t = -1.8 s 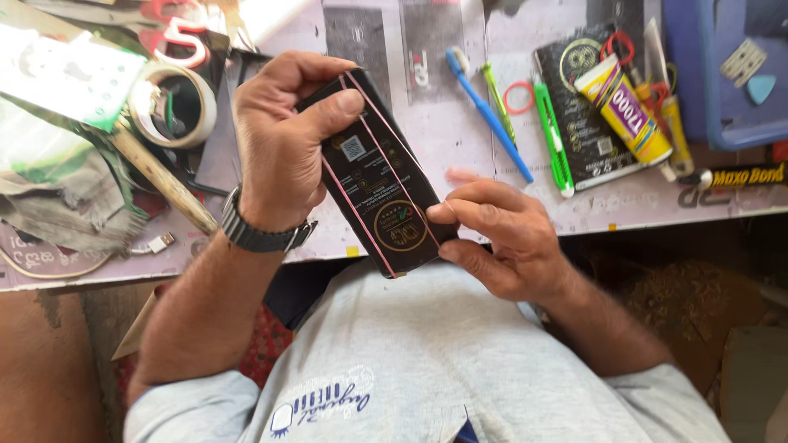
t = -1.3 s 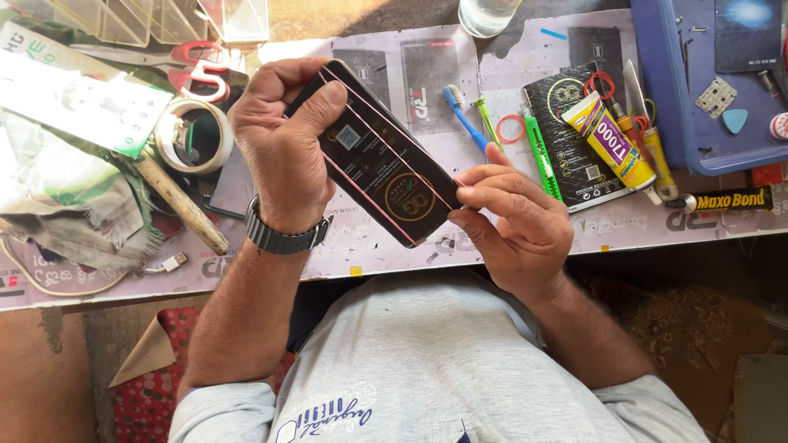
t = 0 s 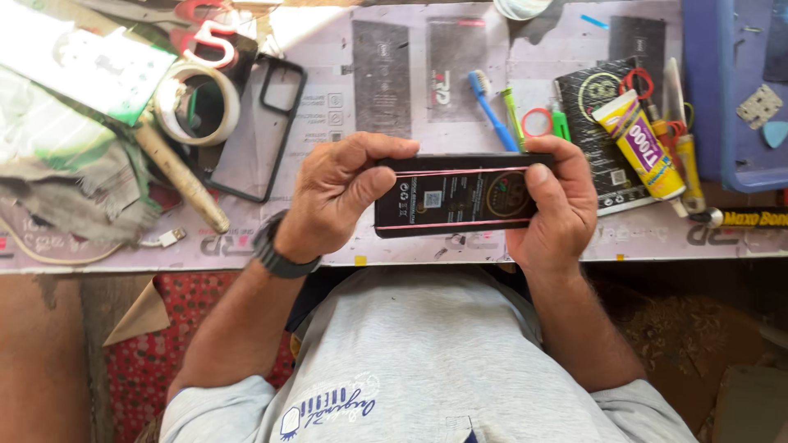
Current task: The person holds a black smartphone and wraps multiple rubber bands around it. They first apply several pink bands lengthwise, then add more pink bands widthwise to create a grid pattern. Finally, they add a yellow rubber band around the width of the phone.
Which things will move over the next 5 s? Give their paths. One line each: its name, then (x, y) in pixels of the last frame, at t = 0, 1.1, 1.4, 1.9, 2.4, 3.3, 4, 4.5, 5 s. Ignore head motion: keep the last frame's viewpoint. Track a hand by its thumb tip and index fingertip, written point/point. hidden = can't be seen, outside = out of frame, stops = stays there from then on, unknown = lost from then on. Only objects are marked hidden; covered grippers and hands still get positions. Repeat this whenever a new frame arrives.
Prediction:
black smartphone: (458, 194) (450, 201) (444, 206) (434, 207) (426, 215) (474, 205) (436, 182) (423, 223) (413, 162)
pink rubber band: (458, 172) (451, 185) (444, 193) (443, 185) (435, 187) (467, 177) (435, 194) (427, 249) (434, 180)
left hand: (391, 173)/(407, 156) (388, 184)/(396, 164) (386, 187)/(392, 171) (374, 156)/(385, 156) (374, 152)/(391, 155) (397, 199)/(418, 167) (370, 167)/(380, 162) (418, 216)/(439, 196) (411, 155)/(422, 127)
right hand: (537, 171)/(538, 147) (526, 186)/(525, 165) (516, 204)/(509, 181) (535, 221)/(516, 178) (518, 213)/(504, 197) (544, 165)/(536, 138) (511, 155)/(474, 142) (477, 183)/(466, 151) (576, 90)/(574, 80)

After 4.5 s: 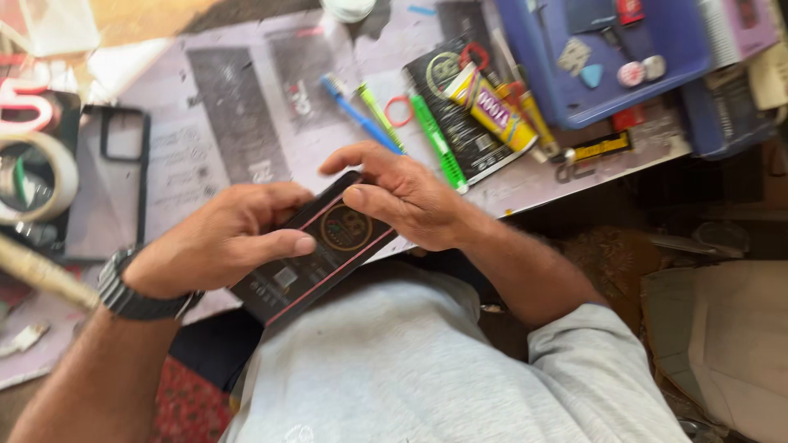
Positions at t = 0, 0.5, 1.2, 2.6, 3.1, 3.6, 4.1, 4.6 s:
black smartphone: (320, 250) (292, 193) (304, 178) (318, 186) (315, 199) (321, 209) (332, 182) (330, 185)
pink rubber band: (332, 273) (319, 204) (328, 202) (346, 182) (340, 192) (345, 206) (360, 184) (358, 188)
pink rubber band: (398, 111) (398, 111) (339, 162) (356, 190) (354, 202) (360, 188) (377, 164) (373, 167)
left hand: (311, 245)/(329, 218) (285, 188)/(292, 156) (321, 190)/(318, 160) (306, 179)/(288, 132) (303, 173)/(271, 114) (315, 191)/(292, 149) (326, 181)/(313, 136) (329, 183)/(318, 142)
right hand: (360, 196)/(340, 168) (422, 87)/(419, 79) (361, 149)/(369, 121) (344, 191)/(339, 173) (343, 203)/(337, 187) (347, 200)/(346, 176) (362, 173)/(362, 150) (359, 178)/(361, 152)

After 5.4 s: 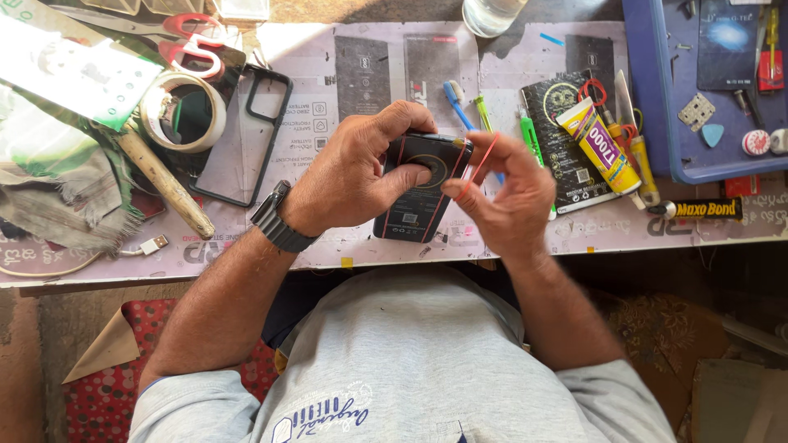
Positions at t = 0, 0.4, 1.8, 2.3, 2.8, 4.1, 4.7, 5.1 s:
black smartphone: (421, 187) (437, 198) hidden (345, 18) (366, 5) (423, 282) (398, 204) (386, 175)
pink rubber band: (443, 197) (461, 196) hidden (321, 56) (342, 58) (398, 294) (373, 218) (367, 196)
pink rubber band: (480, 162) (456, 169) (403, 181) (383, 108) (473, 154) (432, 266) (403, 213) (406, 149)
left hand: (430, 178)/(431, 135) (437, 200)/(449, 152) unknown
right hand: (443, 186)/(474, 139) (429, 206)/(450, 152) (405, 308)/(423, 284) (472, 320)/(482, 311) (600, 284)/(535, 233) (462, 247)/(458, 166) (443, 258)/(427, 187) (426, 246)/(427, 204)

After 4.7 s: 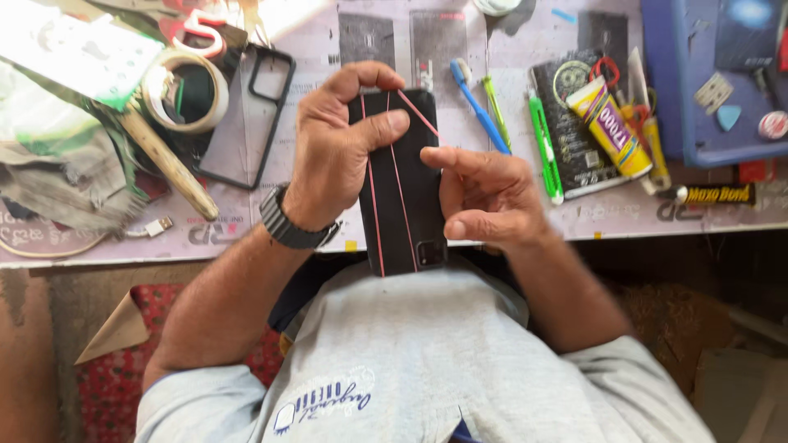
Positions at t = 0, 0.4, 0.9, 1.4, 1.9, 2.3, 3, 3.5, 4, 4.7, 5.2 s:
black smartphone: (399, 182) (386, 153) (384, 113) (394, 101) (400, 139) (406, 140) (407, 121) (407, 124) (410, 129) (400, 157) (409, 172)
pink rubber band: (373, 197) (367, 175) (368, 150) (381, 142) (385, 170) (391, 177) (399, 161) (399, 163) (404, 169) (377, 187) (386, 190)
pink rubber band: (404, 191) (406, 125) (405, 103) (407, 115) (403, 148) (411, 154) (410, 133) (409, 138) (412, 142) (397, 168) (411, 180)
pink rubber band: (605, 73) (605, 73) (605, 73) (605, 73) (605, 73) (605, 73) (605, 73) (605, 73) (605, 73) (605, 73) (615, 86)
left hand: (400, 126)/(397, 96) (378, 94)/(371, 68) (364, 46)/(347, 18) (361, 36)/(346, 16) (373, 75)/(369, 55) (385, 66)/(387, 62) (349, 70)/(352, 61) (347, 71)/(352, 65) (355, 75)/(358, 67) (388, 75)/(383, 77) (427, 107)/(418, 83)
right hand: (445, 237)/(427, 163) (428, 225)/(428, 181) (443, 213)/(457, 184) (435, 211)/(448, 198) (426, 234)/(447, 166) (434, 231)/(463, 193) (439, 210)/(465, 185) (437, 212)/(459, 190) (454, 193)/(477, 167) (603, 108)/(608, 102) (622, 71)/(615, 78)

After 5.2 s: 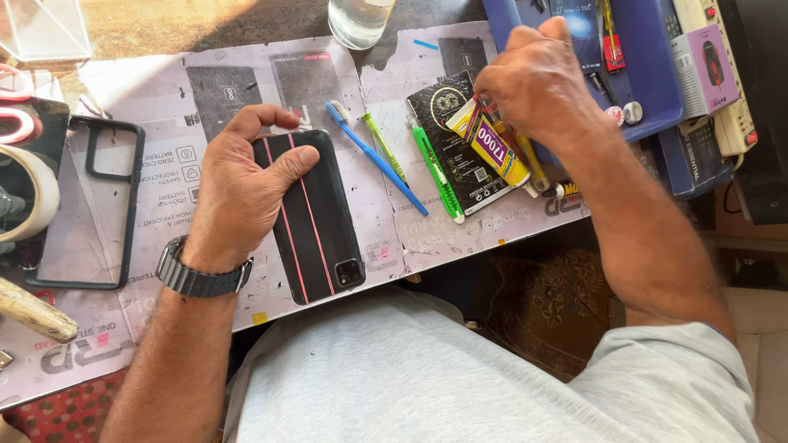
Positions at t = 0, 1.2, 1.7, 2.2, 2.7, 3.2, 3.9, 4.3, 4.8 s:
black smartphone: (310, 217) (333, 209) (337, 216) (337, 203) (245, 115) (227, 111) (233, 104) (240, 112) (207, 84)
pink rubber band: (291, 240) (314, 239) (308, 244) (320, 242) (234, 166) (213, 155) (222, 156) (237, 167) (206, 162)
pink rubber band: (314, 224) (336, 229) (331, 235) (342, 230) (253, 141) (238, 130) (245, 130) (260, 141) (225, 129)
pink rubber band: (481, 102) (377, 170) (371, 168) (352, 179) (307, 144) (313, 203) (345, 245) (374, 231) (382, 223)
left hand: (313, 150)/(300, 127) (346, 159)/(346, 142) (357, 187)/(361, 148) (352, 166)/(347, 131) (199, 44)/(170, 25) (173, 31)/(149, 21) (170, 21)/(144, 4) (149, 15)/outside outside
right hand: (487, 86)/(483, 92) (368, 164)/(360, 179) (356, 188)/(348, 162) (339, 208)/(331, 191) (345, 209)/(357, 220) (372, 312)/(387, 296) (472, 316)/(448, 304) (506, 269)/(450, 245) (537, 264)/(457, 209)

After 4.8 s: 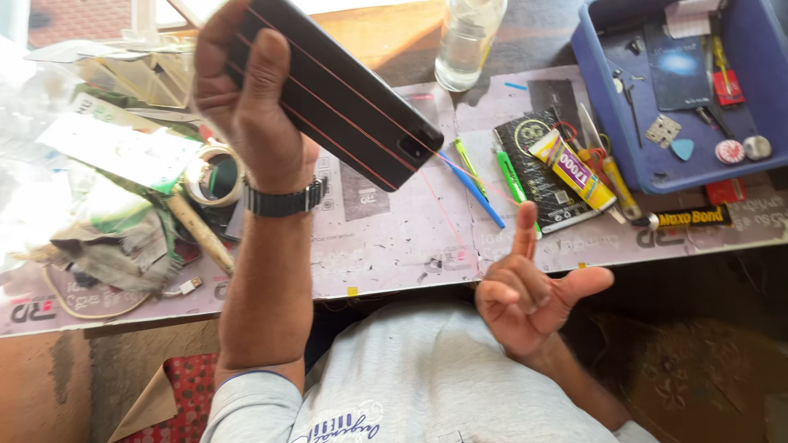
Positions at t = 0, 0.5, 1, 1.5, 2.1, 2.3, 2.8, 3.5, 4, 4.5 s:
black smartphone: (339, 89) (342, 88) (363, 119) (460, 294) (425, 282) (421, 291) (394, 235) (401, 191) (415, 175) (415, 190)
pink rubber band: (330, 139) (338, 146) (362, 163) (433, 264) (400, 291) (396, 303) (382, 264) (390, 228) (403, 209) (402, 221)
pink rubber band: (345, 118) (355, 125) (377, 153) (459, 274) (421, 296) (418, 305) (400, 246) (405, 209) (420, 191) (418, 203)
pink rubber band: (446, 197) (451, 200) (479, 210) (471, 255) (444, 270) (438, 280) (415, 213) (429, 177) (432, 168) (428, 186)
left hand: (272, 38)/(244, 2) (281, 37)/(256, 3) (293, 92)/(255, 34) (463, 369)/(493, 366) (438, 250)/(438, 202) (440, 256)/(447, 221) (387, 178)/(386, 161) (368, 141)/(359, 126) (370, 125)/(360, 108) (376, 137)/(370, 123)
right hand: (613, 277)/(528, 212) (623, 328)/(550, 244) (607, 275)/(520, 210) (494, 248)/(452, 208) (453, 270)/(455, 203) (449, 277)/(446, 218) (435, 290)/(424, 242) (465, 253)/(505, 234) (483, 231)/(517, 235) (477, 245)/(488, 202)

